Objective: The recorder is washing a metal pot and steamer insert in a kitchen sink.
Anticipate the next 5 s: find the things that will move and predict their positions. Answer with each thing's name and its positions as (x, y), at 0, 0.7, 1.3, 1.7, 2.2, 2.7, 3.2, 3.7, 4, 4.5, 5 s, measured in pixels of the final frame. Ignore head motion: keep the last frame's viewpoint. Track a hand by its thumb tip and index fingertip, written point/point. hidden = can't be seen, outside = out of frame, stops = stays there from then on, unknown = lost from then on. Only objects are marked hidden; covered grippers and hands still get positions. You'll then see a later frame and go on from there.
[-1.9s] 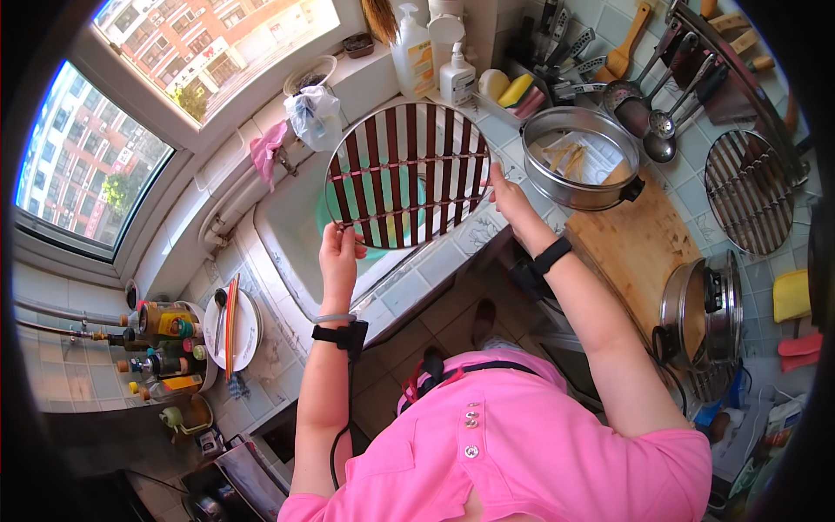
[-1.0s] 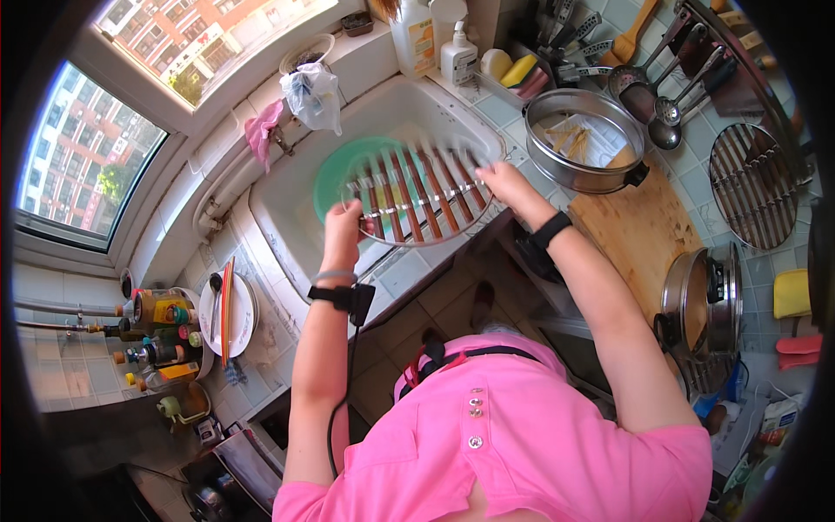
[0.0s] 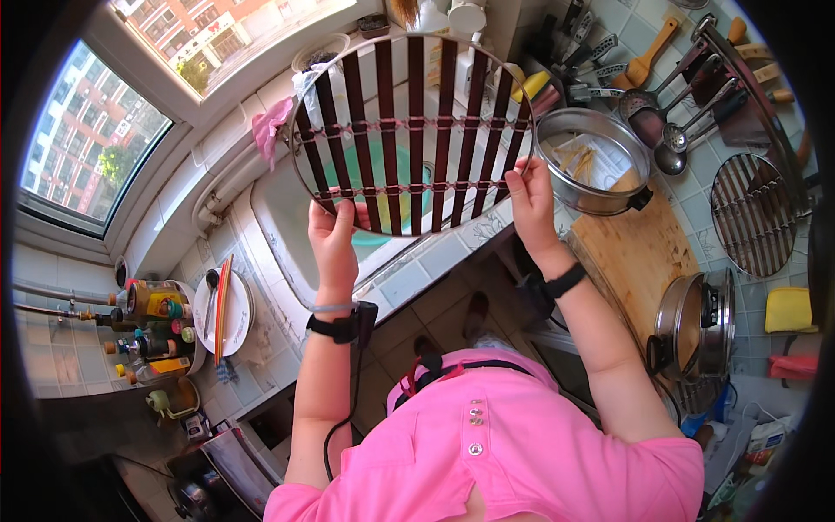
round slatted steamer rack: (412, 136) (420, 203) (424, 142) (418, 190) (440, 205) (419, 148) (414, 209) (445, 208) (528, 223) (752, 420) (707, 412)
left hand: (345, 200)/(347, 196) (358, 221)/(362, 220) (353, 210)/(335, 186) (362, 220)/(361, 213) (374, 233)/(382, 214) (343, 213)/(350, 209) (342, 224)/(350, 232) (370, 252)/(377, 254) (435, 265)/(440, 259) (577, 272)/(580, 267) (603, 285)/(604, 281)
right hand: (511, 170)/(514, 166) (507, 176)/(496, 184) (518, 173)/(520, 174) (483, 187)/(488, 198) (524, 180)/(503, 189) (513, 179)/(504, 184) (476, 191)/(472, 213) (516, 247)/(512, 260) (597, 279)/(584, 286) (711, 480)/(709, 470) (680, 446)/(674, 440)

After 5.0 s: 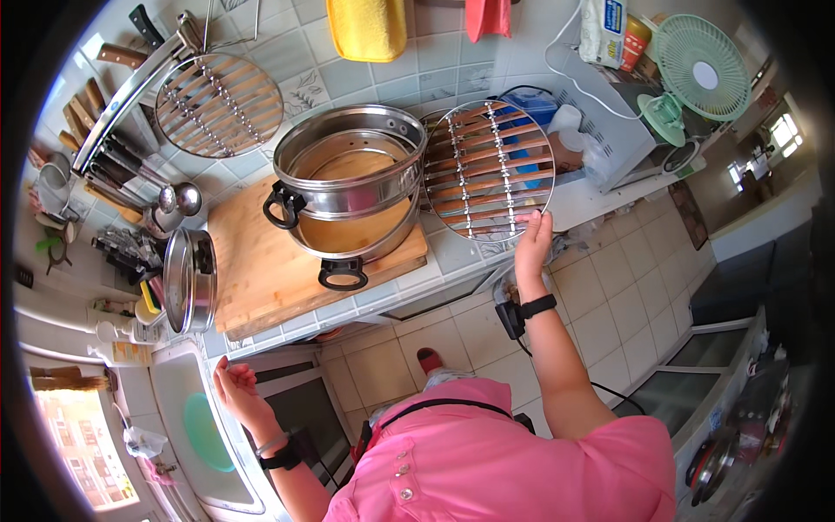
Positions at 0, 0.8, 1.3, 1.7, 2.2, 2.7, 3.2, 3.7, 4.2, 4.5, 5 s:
round slatted steamer rack: (489, 171) (468, 186) (468, 186) (468, 186) (468, 186) hidden hidden hidden hidden hidden hidden
steel steamer pot ring with black handles: (189, 281) (189, 281) (189, 281) (200, 270) (186, 309) (178, 427) (202, 467) (208, 478) (195, 464) stops
yellow dishcloth: (222, 426) (222, 426) (222, 426) (222, 426) (222, 426) (222, 426) (222, 426) (234, 430) (222, 437) (237, 467) (254, 447)
left hand: (219, 368)/(226, 357) (234, 383)/(240, 376) (221, 411)/(222, 405) (219, 472)/(220, 466) (220, 477)/(221, 471) (192, 478)/(189, 471) (216, 510)/(215, 506) (217, 501)/(211, 516) (208, 478)/(194, 496) (208, 478)/(196, 496) (215, 480)/(198, 498)
right hand: (538, 213)/(528, 219) (529, 222)/(534, 214) (252, 299)/(248, 281) (213, 251)/(223, 241) (207, 300)/(221, 267) (165, 398)/(155, 371) (172, 429)/(169, 425) (236, 429)/(236, 424) (221, 435)/(222, 431) (244, 468)/(244, 465) (251, 446)/(247, 447)

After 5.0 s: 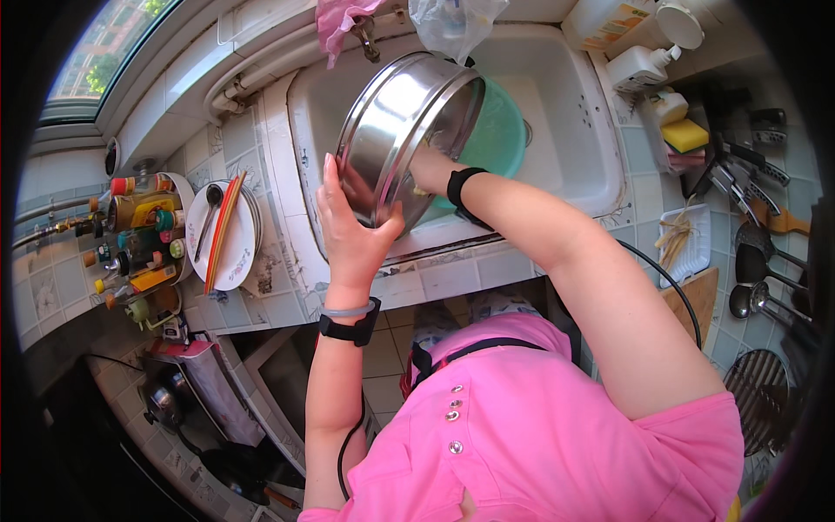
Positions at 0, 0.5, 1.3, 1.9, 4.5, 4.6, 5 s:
steel steamer pot ring with black handles: (410, 141) (403, 142) (408, 140) (380, 143) stops
yellow dishcloth: (419, 188) (416, 166) (445, 161) (389, 175) (470, 151) (471, 150) (447, 159)
left hand: (394, 207)/(330, 157) (391, 219)/(326, 173) (390, 212)/(336, 147) (374, 212)/(306, 162) (369, 187)/(300, 153) (372, 186)/(303, 152) (379, 189)/(309, 157)
right hand: (418, 180)/(413, 167) (426, 158)/(420, 147) (459, 167)/(460, 163) (394, 182)/(386, 171) (468, 161)/(465, 149) (470, 161)/(468, 147) (451, 159)/(445, 156)

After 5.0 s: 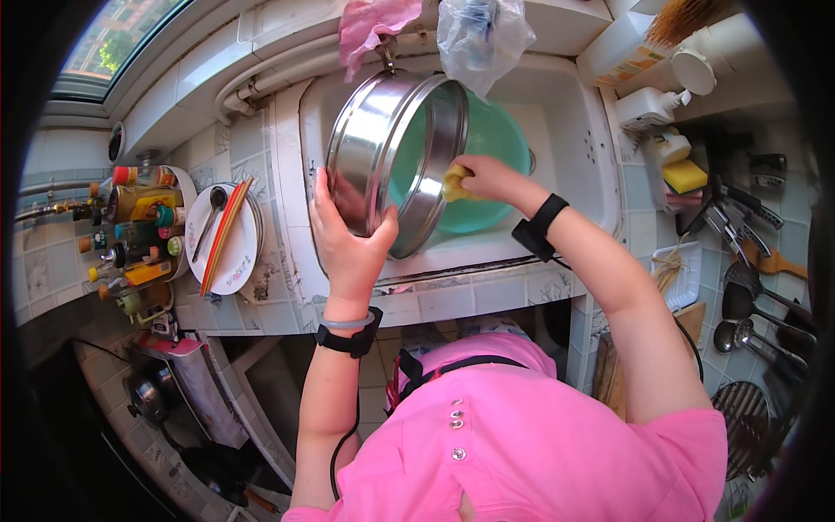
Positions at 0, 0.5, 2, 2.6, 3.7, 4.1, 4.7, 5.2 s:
steel steamer pot ring with black handles: (397, 164) (418, 160) (416, 167) (431, 169) (431, 169) (432, 166) (420, 166) (424, 167)
yellow dishcloth: (455, 183) (436, 172) (443, 189) (424, 220) (408, 210) hidden hidden hidden
left hand: (390, 210)/(324, 171) (401, 225)/(347, 170) (399, 228)/(344, 173) (393, 245)/(348, 157) (342, 208)/(359, 195) (349, 215)/(364, 197) (340, 225)/(355, 205) (350, 228)/(360, 207)
right hand: (459, 183)/(453, 179) (439, 182)/(425, 165) (447, 197)/(442, 188) (432, 221)/(425, 215) (417, 205)/(410, 198) (395, 209)/(392, 204) (420, 190)/(415, 182) (415, 196)/(410, 189)

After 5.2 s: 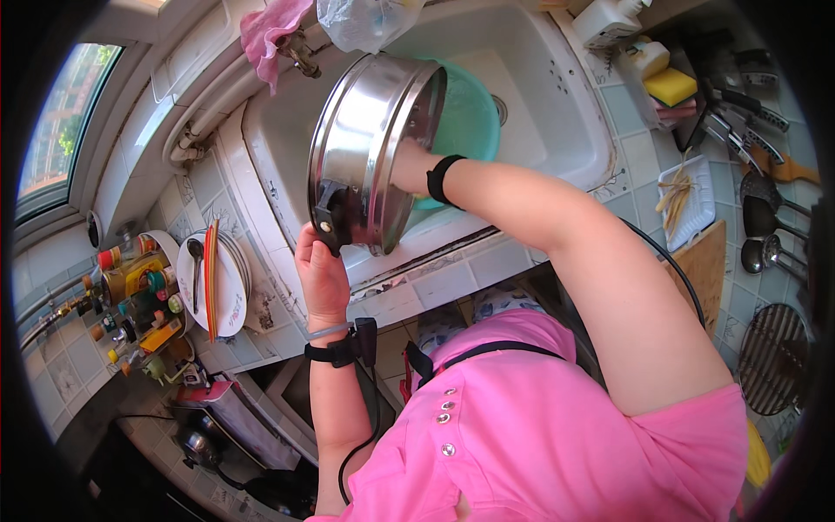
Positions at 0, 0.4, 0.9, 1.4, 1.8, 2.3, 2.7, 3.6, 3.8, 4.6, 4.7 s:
steel steamer pot ring with black handles: (377, 153) (408, 139) (423, 125) (439, 134) (400, 147) (409, 142) (404, 139) (388, 149) (413, 136) (402, 144) (405, 145)
yellow dishcloth: hidden (412, 195) (438, 164) (445, 145) (432, 145) (416, 146) hidden hidden hidden (407, 215) (410, 213)
left hand: (317, 242)/(325, 215) (345, 217)/(352, 196) (374, 194)/(367, 169) (369, 186)/(368, 163) (371, 171)/(355, 140) (335, 169)/(351, 177) (331, 183)/(349, 190) (320, 212)/(333, 211) (346, 192)/(358, 196) stops
right hand: (392, 178)/(385, 173) (415, 187)/(403, 181) (444, 172)/(438, 164) (451, 164)/(442, 151) (390, 224)/(382, 215) (420, 166)/(414, 159) (391, 179)/(386, 174) (383, 199)/(375, 192) (398, 145)/(390, 136) (416, 206)/(410, 202) (417, 204)/(410, 200)

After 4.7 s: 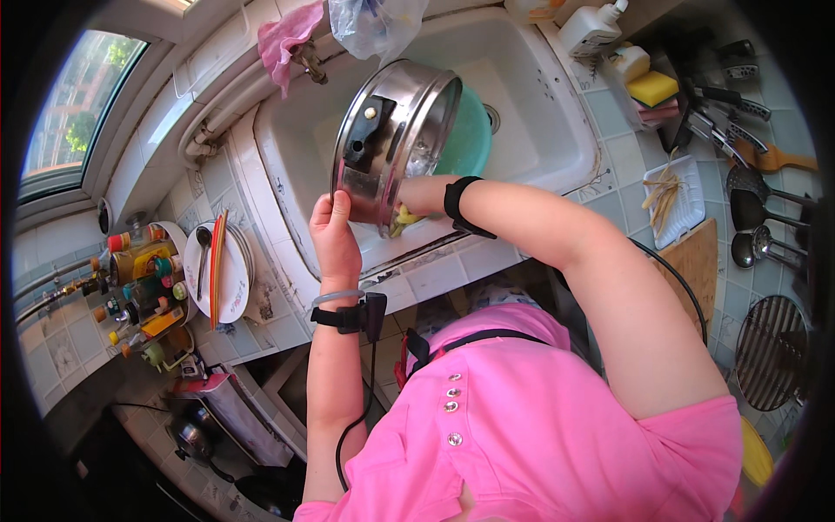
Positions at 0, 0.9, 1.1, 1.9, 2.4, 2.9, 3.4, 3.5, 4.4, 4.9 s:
steel steamer pot ring with black handles: (397, 146) (439, 124) (422, 122) (422, 111) (419, 101) (411, 117) (425, 82) (435, 83) (394, 87) (352, 168)
yellow dishcloth: (404, 214) (467, 121) (439, 137) (430, 155) (417, 163) (451, 151) (450, 149) (448, 148) (404, 170) (431, 156)
left hand: (342, 192)/(351, 197) (353, 193)/(372, 198) (333, 193)/(349, 202) (369, 194)/(371, 189) (353, 185)/(358, 187) (323, 205)/(335, 171) (361, 184)/(377, 188) (363, 180)/(382, 186) (304, 185)/(339, 170) (288, 244)/(313, 247)
right hand: (411, 206)/(405, 202) (464, 125)/(476, 116) (438, 138)/(444, 134) (431, 153)/(432, 155) (420, 155)/(423, 155) (456, 139)/(457, 135) (453, 137)/(450, 134) (448, 138)/(447, 135) (403, 161)/(403, 163) (423, 153)/(422, 148)

